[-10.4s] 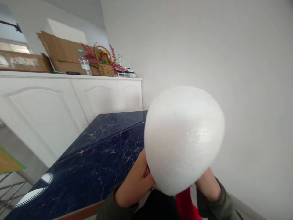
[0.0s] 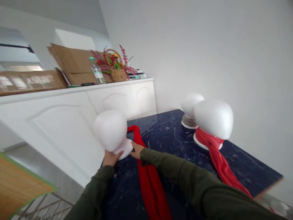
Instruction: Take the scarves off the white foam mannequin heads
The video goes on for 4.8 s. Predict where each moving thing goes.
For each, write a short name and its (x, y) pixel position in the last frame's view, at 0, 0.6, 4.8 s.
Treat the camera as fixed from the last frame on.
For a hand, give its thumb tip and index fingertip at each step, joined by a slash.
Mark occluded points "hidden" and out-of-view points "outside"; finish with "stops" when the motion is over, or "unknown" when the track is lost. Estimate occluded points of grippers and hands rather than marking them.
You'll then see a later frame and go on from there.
white foam mannequin head: (112, 133) (118, 131) (118, 131)
white foam mannequin head: (213, 121) (213, 121) (99, 171)
coral pink scarf: (218, 158) (218, 158) (177, 187)
left hand: (123, 150)/(113, 144) (202, 160)/(201, 158) (114, 189)/(98, 178)

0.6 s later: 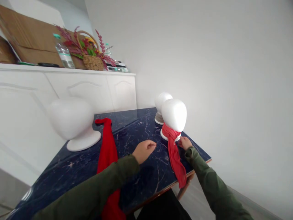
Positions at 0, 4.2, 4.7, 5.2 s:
white foam mannequin head: (174, 117) (40, 156) (29, 160) (37, 161)
coral pink scarf: (174, 150) (125, 169) (133, 175) (144, 180)
left hand: (155, 147)/(156, 146) (61, 176)/(42, 167) (64, 188)/(30, 186) (147, 213)/(147, 202)

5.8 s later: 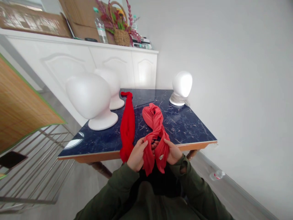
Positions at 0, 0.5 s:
coral pink scarf: (156, 132) (161, 139)
left hand: (149, 141)/(150, 138) (160, 167)/(161, 149)
right hand: (163, 139)/(158, 141) (170, 131)/(168, 136)

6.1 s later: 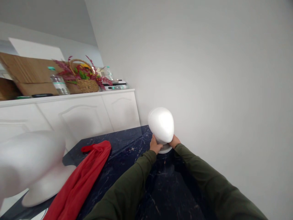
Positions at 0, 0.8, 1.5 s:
white foam mannequin head: (161, 126) outside outside
gray scarf: (165, 147) outside outside
left hand: (162, 146)/(155, 133) outside unknown
right hand: (167, 141)/(167, 134) outside outside

